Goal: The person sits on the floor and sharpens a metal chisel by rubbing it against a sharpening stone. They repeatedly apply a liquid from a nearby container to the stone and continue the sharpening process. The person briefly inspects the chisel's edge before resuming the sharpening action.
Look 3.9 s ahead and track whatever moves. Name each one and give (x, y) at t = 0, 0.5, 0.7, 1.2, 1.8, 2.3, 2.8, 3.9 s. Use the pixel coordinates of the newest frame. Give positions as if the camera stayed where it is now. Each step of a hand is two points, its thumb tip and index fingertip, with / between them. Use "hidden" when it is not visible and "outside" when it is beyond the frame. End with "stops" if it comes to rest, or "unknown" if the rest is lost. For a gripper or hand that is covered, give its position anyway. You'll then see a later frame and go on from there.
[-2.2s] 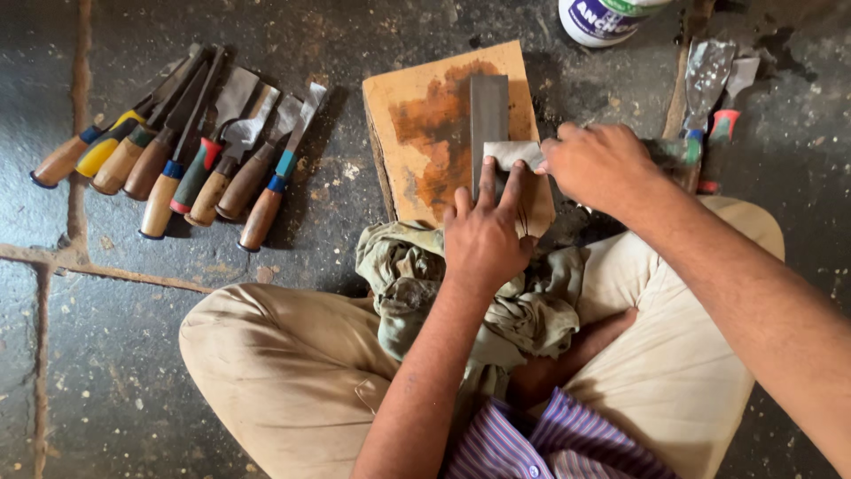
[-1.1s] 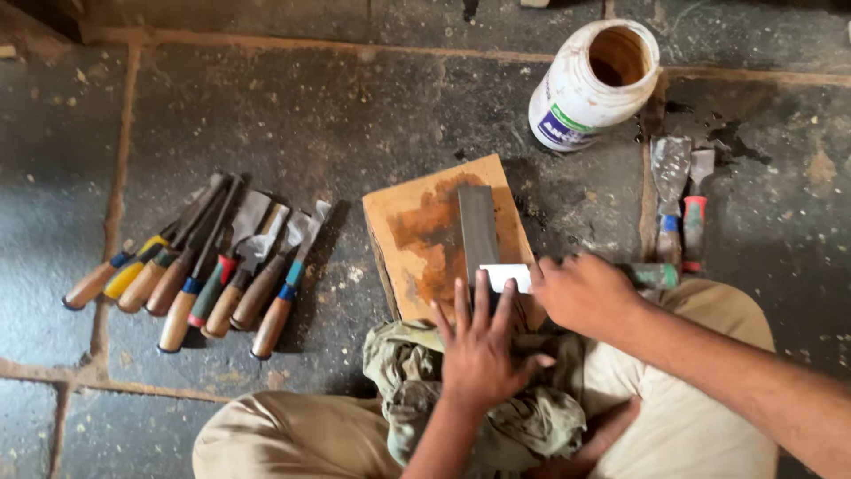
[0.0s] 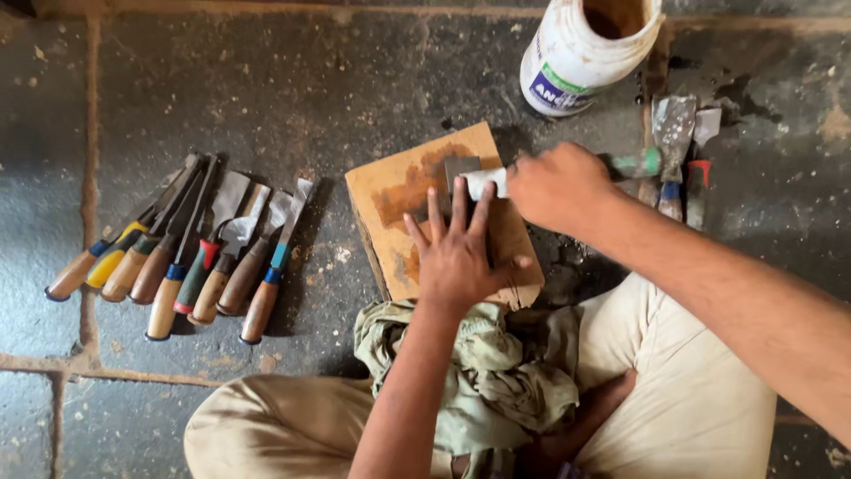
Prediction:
wide chisel with green and black handle: (558, 174) (554, 176) (564, 237) (568, 249) (559, 222) (565, 231) (557, 215) (556, 174)
left hand: (528, 268)/(489, 187) (526, 258)/(482, 181) (543, 328)/(493, 245) (540, 324)/(493, 246) (545, 318)/(487, 247) (542, 317)/(484, 242) (536, 291)/(484, 206) (539, 250)/(473, 174)
right hand: (530, 195)/(537, 192) (522, 192)/(528, 184) (539, 250)/(543, 240) (537, 262)/(534, 243) (534, 238)/(539, 231) (541, 248)/(544, 240) (530, 231)/(532, 225) (528, 190)/(538, 192)

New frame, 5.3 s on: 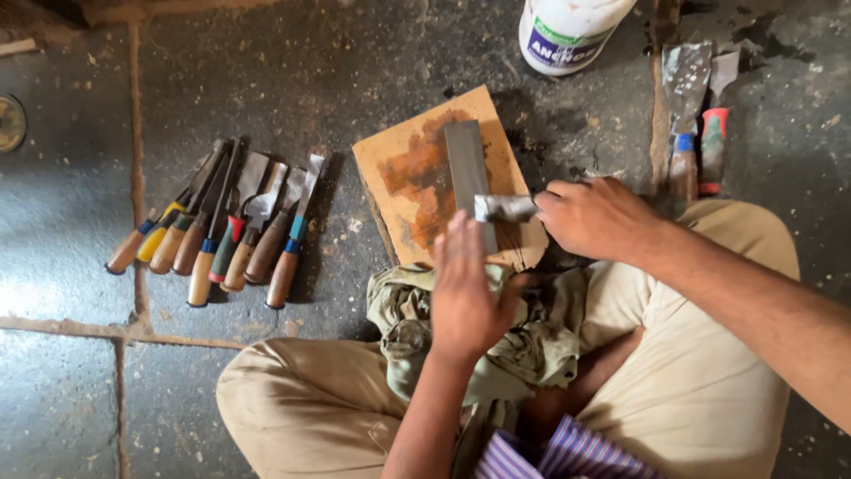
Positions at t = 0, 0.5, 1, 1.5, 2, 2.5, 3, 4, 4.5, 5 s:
wide chisel with green and black handle: (558, 208) (547, 195) (549, 204) (535, 173) (532, 171) (524, 153) (533, 138) (521, 135) (516, 154) (534, 168)
left hand: (520, 274)/(467, 223) (520, 228)/(482, 174) (535, 253)/(486, 187) (529, 226)/(470, 153) (517, 223)/(465, 149) (516, 205)/(463, 131) (527, 198)/(477, 120) (515, 190)/(459, 118) (511, 199)/(451, 128) (524, 220)/(467, 145)
right hand: (545, 217)/(555, 209) (532, 196)/(518, 172) (524, 209)/(528, 174) (502, 174)/(535, 139) (492, 162)/(519, 132) (493, 149)/(526, 116) (508, 137)/(539, 106) (491, 140)/(529, 108) (478, 145)/(517, 109) (500, 164)/(537, 135)

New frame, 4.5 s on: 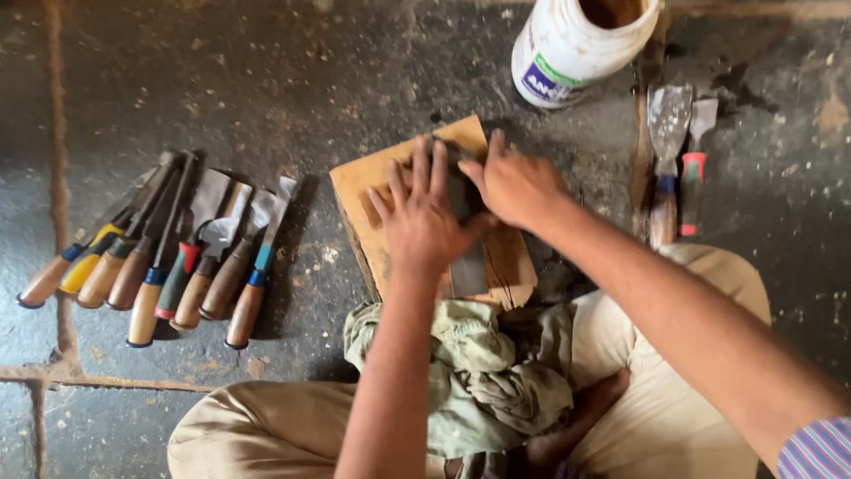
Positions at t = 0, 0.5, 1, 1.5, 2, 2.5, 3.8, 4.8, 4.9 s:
wide chisel with green and black handle: (503, 176) (520, 192) (532, 181) (568, 241) (559, 221) (569, 211) (585, 231) (567, 228) (555, 176)
left hand: (498, 224)/(438, 145) (509, 245)/(455, 165) (518, 261)/(475, 168) (527, 320)/(493, 231) (531, 315)/(516, 237) (538, 296)/(517, 227) (549, 315)/(498, 238) (530, 311)/(485, 233) (523, 254)/(474, 183)
right hand: (463, 163)/(502, 128) (484, 184)/(519, 155) (501, 179)/(532, 144) (546, 241)/(535, 198) (551, 224)/(540, 188) (552, 217)/(547, 195) (550, 238)/(553, 231) (532, 241)/(538, 228) (524, 188)/(527, 183)

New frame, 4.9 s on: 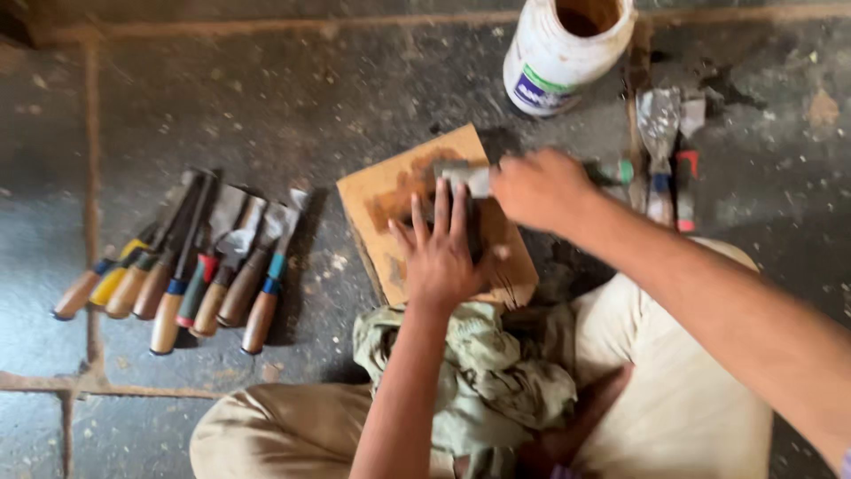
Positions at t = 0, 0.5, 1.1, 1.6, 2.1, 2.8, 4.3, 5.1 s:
wide chisel with green and black handle: (537, 177) (542, 190) (536, 237) (521, 210) (526, 228) (522, 182) (552, 217) (548, 243)
left hand: (511, 253)/(460, 188) (505, 260)/(459, 192) (498, 286)/(445, 235) (486, 266)/(444, 214) (503, 273)/(454, 217) (500, 212)/(452, 156) (531, 276)/(493, 214) (523, 295)/(483, 231)
right hand: (509, 191)/(513, 186) (514, 206)/(516, 197) (513, 242)/(529, 240) (510, 216)/(499, 193) (513, 243)/(542, 230) (506, 192)/(535, 188) (535, 235)/(540, 192) (528, 256)/(539, 212)

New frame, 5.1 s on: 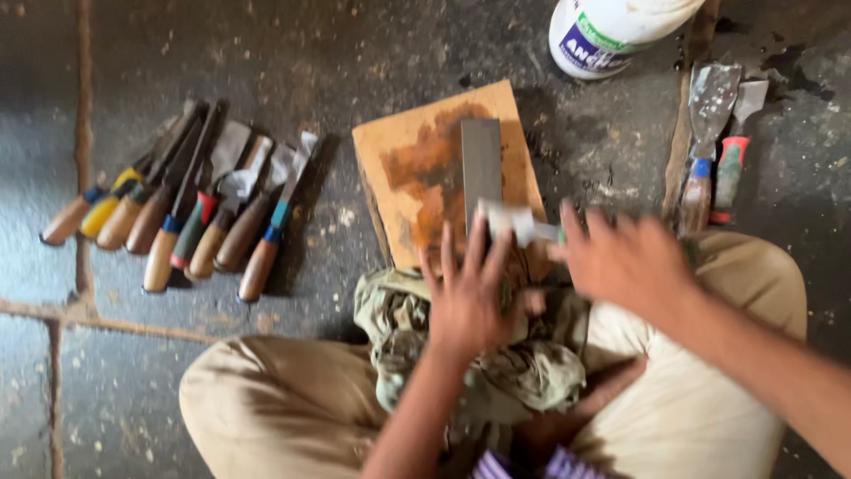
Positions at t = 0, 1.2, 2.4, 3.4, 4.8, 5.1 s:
wide chisel with green and black handle: (580, 237) (559, 216) (577, 208) (575, 227) (561, 218) (543, 193)
left hand: (544, 289)/(510, 216) (534, 243)/(498, 179) (550, 270)/(527, 202) (546, 287)/(518, 221) (521, 256)/(488, 195) (517, 228)/(474, 163)
right hand: (555, 248)/(574, 201) (579, 205)/(582, 205) (593, 228)/(587, 180) (571, 229)/(573, 191) (588, 225)/(583, 209) (562, 195)/(564, 188)

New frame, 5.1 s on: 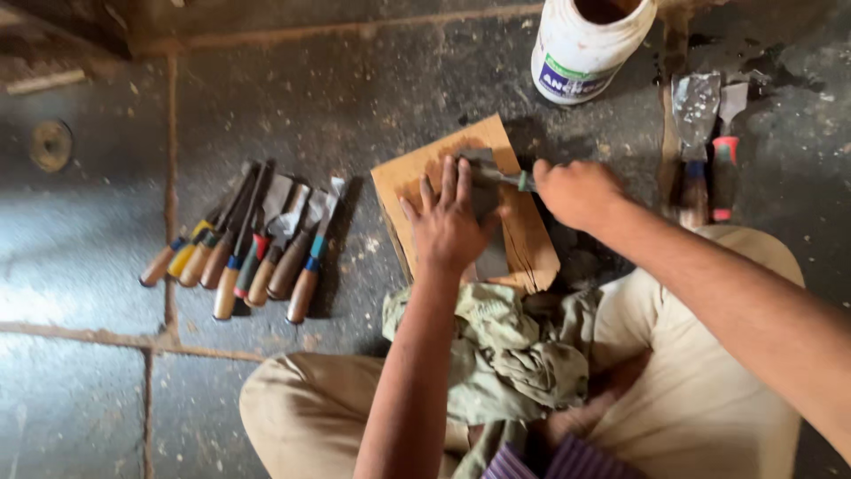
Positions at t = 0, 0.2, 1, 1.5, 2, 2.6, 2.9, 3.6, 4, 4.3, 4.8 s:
wide chisel with green and black handle: (535, 182) (553, 226) (569, 206) (556, 171) (567, 156) (564, 170) (564, 179) (565, 169) (550, 138) (542, 161) (550, 197)
left hand: (508, 216)/(463, 161) (498, 260)/(479, 195) (528, 252)/(490, 195) (538, 217)/(508, 174) (524, 208)/(500, 161) (532, 218)/(501, 165) (524, 233)/(501, 179) (529, 216)/(491, 156) (515, 206)/(472, 151) (510, 224)/(468, 170) (521, 239)/(484, 182)
right hand: (559, 183)/(560, 176) (581, 228)/(574, 211) (604, 216)/(590, 183) (563, 191)/(563, 155) (537, 171)/(545, 157) (541, 180)/(550, 160) (540, 190)/(541, 166) (531, 201)/(543, 159) (527, 157)/(531, 140) (544, 180)/(538, 158) (570, 199)/(569, 183)

